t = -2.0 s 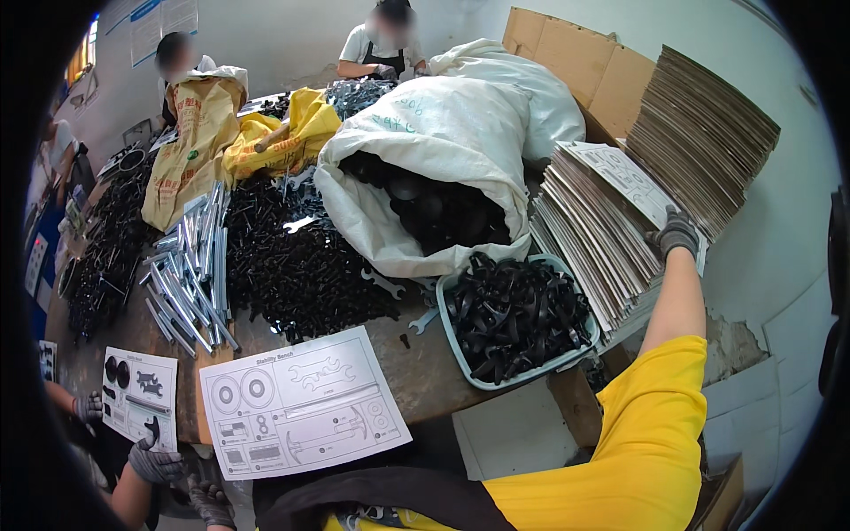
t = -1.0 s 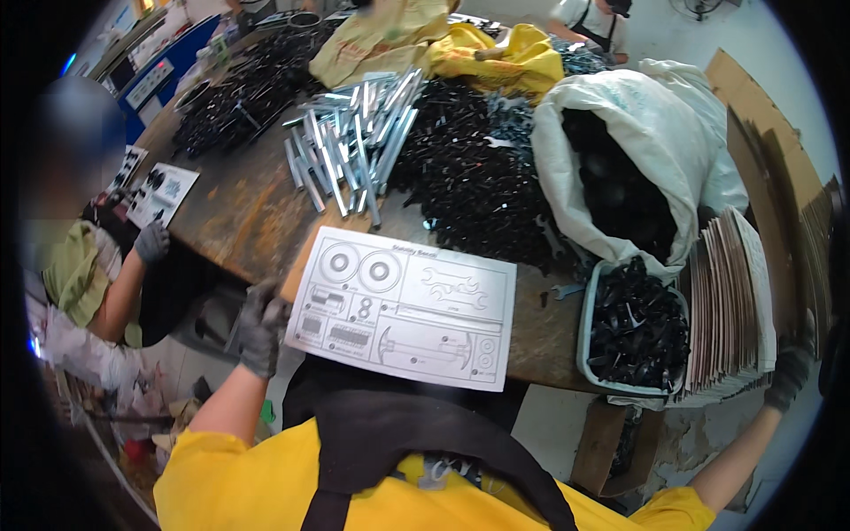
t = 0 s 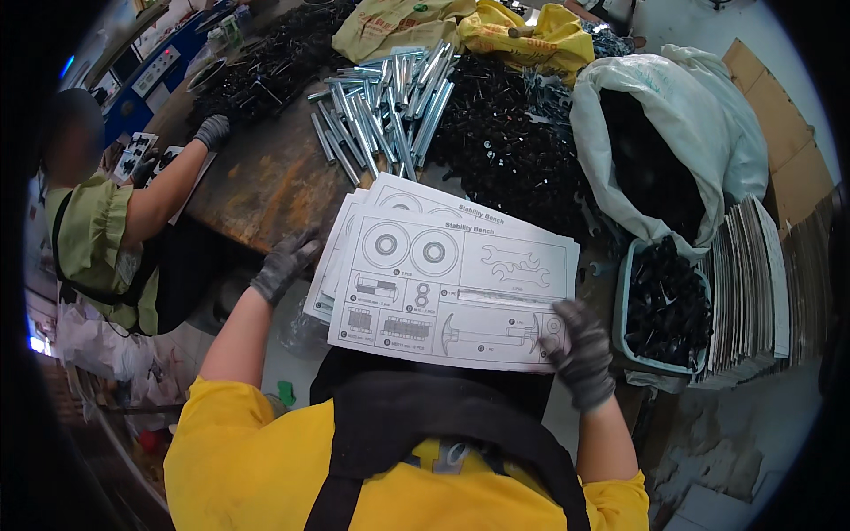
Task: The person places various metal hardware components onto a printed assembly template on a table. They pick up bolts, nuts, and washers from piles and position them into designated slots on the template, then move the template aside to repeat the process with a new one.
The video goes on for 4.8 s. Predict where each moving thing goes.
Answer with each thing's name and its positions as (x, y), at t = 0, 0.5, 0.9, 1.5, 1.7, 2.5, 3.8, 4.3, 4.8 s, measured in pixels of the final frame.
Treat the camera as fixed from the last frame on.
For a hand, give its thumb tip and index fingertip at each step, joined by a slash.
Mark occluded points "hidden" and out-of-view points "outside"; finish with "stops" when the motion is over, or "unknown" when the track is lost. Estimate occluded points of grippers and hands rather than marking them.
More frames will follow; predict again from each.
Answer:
bunch of printed template sheets: (438, 259) (460, 282) (461, 297) stops
flat silver wrench: hidden hidden hidden hidden hidden (506, 260) (515, 265) (504, 262) (619, 269)
silver metal tube: hidden hidden hidden hidden hidden hidden (408, 148) (480, 217) (520, 304)
left hand: (316, 246)/(319, 231) (437, 224)/(432, 186) (429, 250)/(426, 213) (430, 245)/(427, 212) (429, 242)/(426, 212) (489, 265)/(493, 242) (418, 173)/(404, 136) (460, 241)/(477, 215) (499, 306)/(518, 295)
right hand: (542, 340)/(559, 305) (558, 303)/(577, 279) (592, 246)/(602, 229) (585, 226)/(599, 204) (586, 228)/(601, 210) (526, 296)/(538, 273) (574, 304)/(581, 289) (520, 261)/(520, 251) (622, 280)/(629, 274)

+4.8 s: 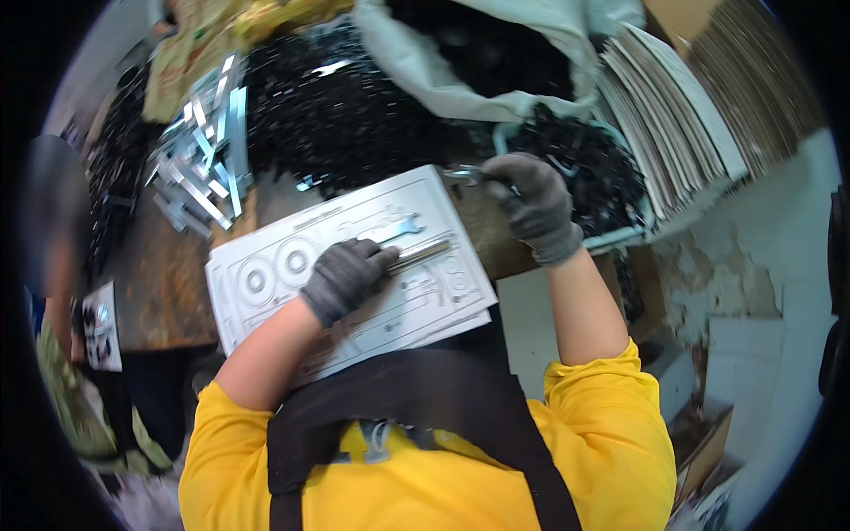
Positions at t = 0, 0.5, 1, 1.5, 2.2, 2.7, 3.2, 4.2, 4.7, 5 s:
flat silver wrench: hidden hidden hidden hidden (359, 196) (374, 219) stops
silver metal tube: (409, 256) (392, 263) stops
black T-handle knob: hidden hidden hidden hidden hidden hidden (550, 135) (439, 284) (434, 296) (429, 290)
left hand: (382, 274)/(394, 253) (343, 297)/(343, 274) (343, 303)/(341, 273) (341, 301)/(343, 279) (346, 216)/(348, 199) (352, 229)/(348, 224) (354, 233)/(352, 218) stops
right hand: (485, 185)/(489, 174) (691, 213)/(702, 206) (479, 143)/(478, 130) (473, 130)/(477, 121) (419, 172)/(416, 164) (570, 172)/(572, 159) (540, 146)/(543, 126) (445, 289)/(439, 256) (437, 293)/(427, 283) (438, 311)/(427, 285)

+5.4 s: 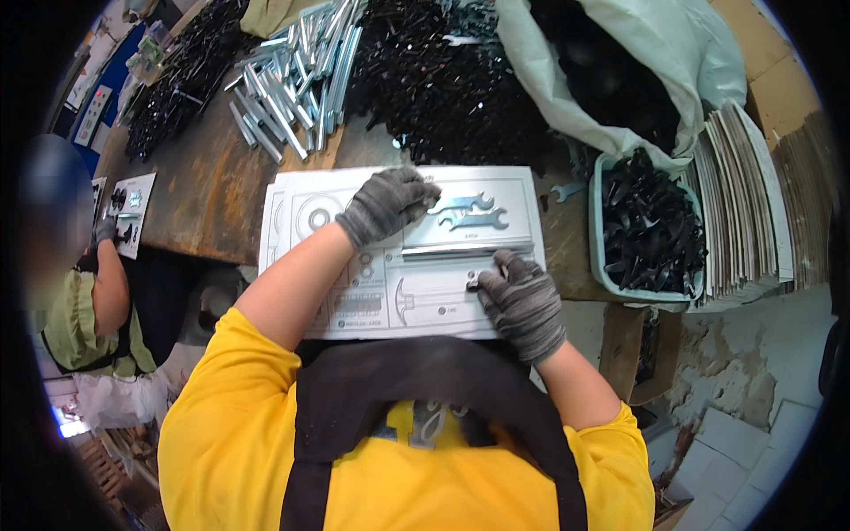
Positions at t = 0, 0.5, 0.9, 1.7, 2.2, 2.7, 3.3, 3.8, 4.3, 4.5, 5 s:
round black plastic disc: hidden hidden hidden (448, 132) (321, 211) (328, 219) (320, 220) stops
round black plastic disc: hidden hidden hidden (459, 147) (378, 208) (373, 215) stops
long black bolt: hidden hidden hidden hidden hidden hidden hidden hidden (359, 77) (318, 113) (295, 263)
left hand: (421, 205)/(436, 191) (425, 207)/(433, 195) (428, 208)/(434, 198) (423, 206)/(409, 141) (305, 215)/(310, 195) (333, 232)/(338, 202) (384, 126)/(382, 108) (372, 92)/(371, 81) (356, 76)/(349, 74) (312, 123)/(322, 112) (296, 271)/(291, 262)
right hand: (489, 292)/(488, 276) (588, 103)/(600, 89) (566, 98)/(589, 76) (477, 152)/(473, 138) (380, 191)/(386, 187) (383, 222)/(381, 202) (402, 117)/(408, 106) (390, 119)/(394, 112) (396, 96)/(402, 95) (412, 92)/(406, 96) (359, 278)/(363, 266)

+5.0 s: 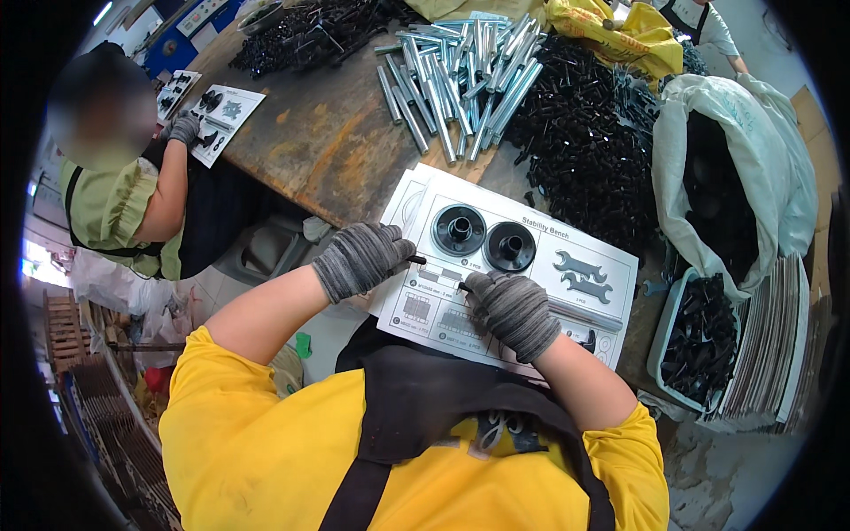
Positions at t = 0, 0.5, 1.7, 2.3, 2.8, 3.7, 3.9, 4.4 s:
long black bolt: (413, 259) (418, 267) (437, 277) stops
long black bolt: (467, 288) (459, 287) (451, 277) (443, 266) stops
left hand: (407, 266)/(401, 254) (406, 266)/(398, 262) (424, 287)/(428, 263) (537, 202)/(528, 181) (529, 188)/(520, 175) (403, 295)/(418, 295) (409, 314)/(421, 295) (410, 323)/(418, 296)
right hand: (469, 299)/(473, 288) (472, 310)/(475, 293) (460, 291)/(466, 273) (546, 185)/(545, 173) (562, 181)/(565, 173) (446, 306)/(439, 297) (439, 320)/(448, 305) (436, 323)/(447, 310)

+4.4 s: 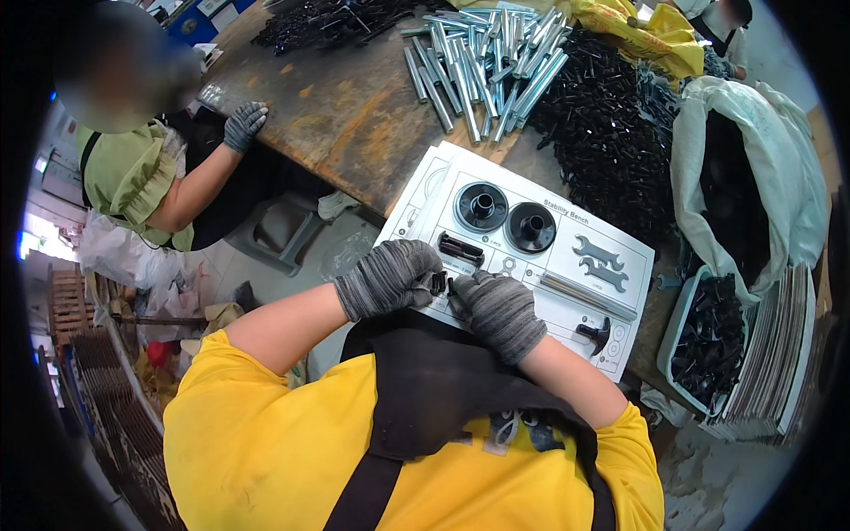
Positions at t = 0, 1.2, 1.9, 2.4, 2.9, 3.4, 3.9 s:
printed Stability Bench template sheet: (526, 269) (528, 269) (514, 260) (539, 253) (396, 195) (345, 168) (325, 131)
bunch of printed template sheets: (522, 269) (522, 269) (522, 269) (522, 269) (522, 269) (497, 253) (502, 260)
flat silver wrench: (604, 275) (604, 275) (604, 275) (604, 275) (458, 198) (378, 153) (361, 135)
flat silver wrench: (598, 254) (598, 254) (598, 254) (598, 254) (456, 177) (377, 137) (360, 120)
silver metal tube: (588, 296) (588, 296) (588, 296) (588, 296) (434, 214) (357, 169) (346, 151)
black T-handle knob: (598, 335) (598, 335) (598, 335) (598, 335) (424, 252) (341, 197) (336, 175)
round black plastic disc: (481, 207) (481, 207) (481, 207) (481, 207) (357, 116) (307, 107) (290, 94)
round black plastic disc: (531, 227) (531, 227) (531, 227) (531, 227) (392, 139) (330, 117) (313, 105)
long black bolt: (460, 252) (460, 252) (460, 252) (460, 252) (325, 146) (282, 130) (268, 117)
long black bolt: (464, 244) (464, 244) (464, 244) (464, 244) (330, 139) (285, 126) (271, 113)
bunch of short black bolts: (436, 283) (429, 258) (429, 258) (429, 258) (297, 161) (262, 146) (250, 131)
bunch of short black bolts: (450, 287) (439, 264) (439, 264) (439, 264) (302, 165) (266, 148) (254, 134)
left hand: (427, 299)/(436, 271) (398, 303)/(398, 260) (394, 281)/(399, 240) (381, 261)/(387, 250) (307, 205)/(328, 190) (288, 180)/(296, 173) (338, 236)/(359, 235)
right hand: (453, 300)/(464, 288) (649, 257)/(650, 243) (652, 261)/(653, 254) (624, 327)/(627, 310) (512, 281)/(507, 253) (472, 213)/(468, 191) (528, 185)/(531, 171)

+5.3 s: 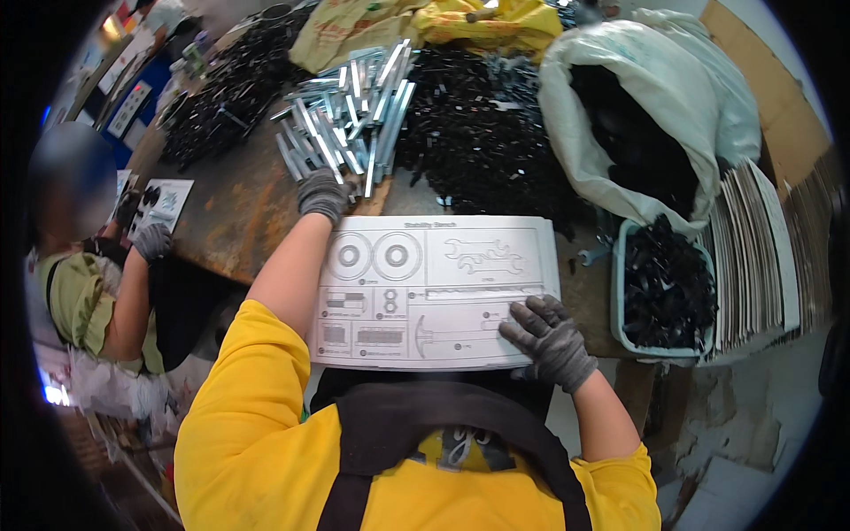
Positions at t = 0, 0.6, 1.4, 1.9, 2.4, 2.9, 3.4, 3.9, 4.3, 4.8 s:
silver metal tube: hidden (365, 177) (497, 302) (499, 302) (499, 303) (498, 301) (496, 301) (493, 295) stops
black T-handle knob: hidden hidden (584, 304) (517, 327) stops
flat silver wrench: hidden hidden hidden hidden hidden hidden hidden hidden (437, 174) (366, 206)
flat silver wrench: hidden hidden hidden hidden hidden hidden hidden hidden (462, 141) (491, 254)
left hand: (350, 178)/(329, 174) (372, 191)/(371, 195) (435, 311)/(442, 295) (422, 280)/(430, 263) (442, 316)/(445, 295) (444, 307)/(446, 291) (443, 305)/(446, 295) (440, 302)/(444, 292) (419, 229)/(425, 200) (361, 217)/(357, 212)
right hand: (516, 371)/(505, 327) (641, 265)/(639, 242) (588, 302)/(590, 291) (518, 343)/(522, 319) (517, 337)/(521, 318) (529, 137)/(523, 120) (516, 80)/(512, 69) (516, 59)/(521, 52) (447, 139)/(445, 143) (489, 220)/(486, 218)

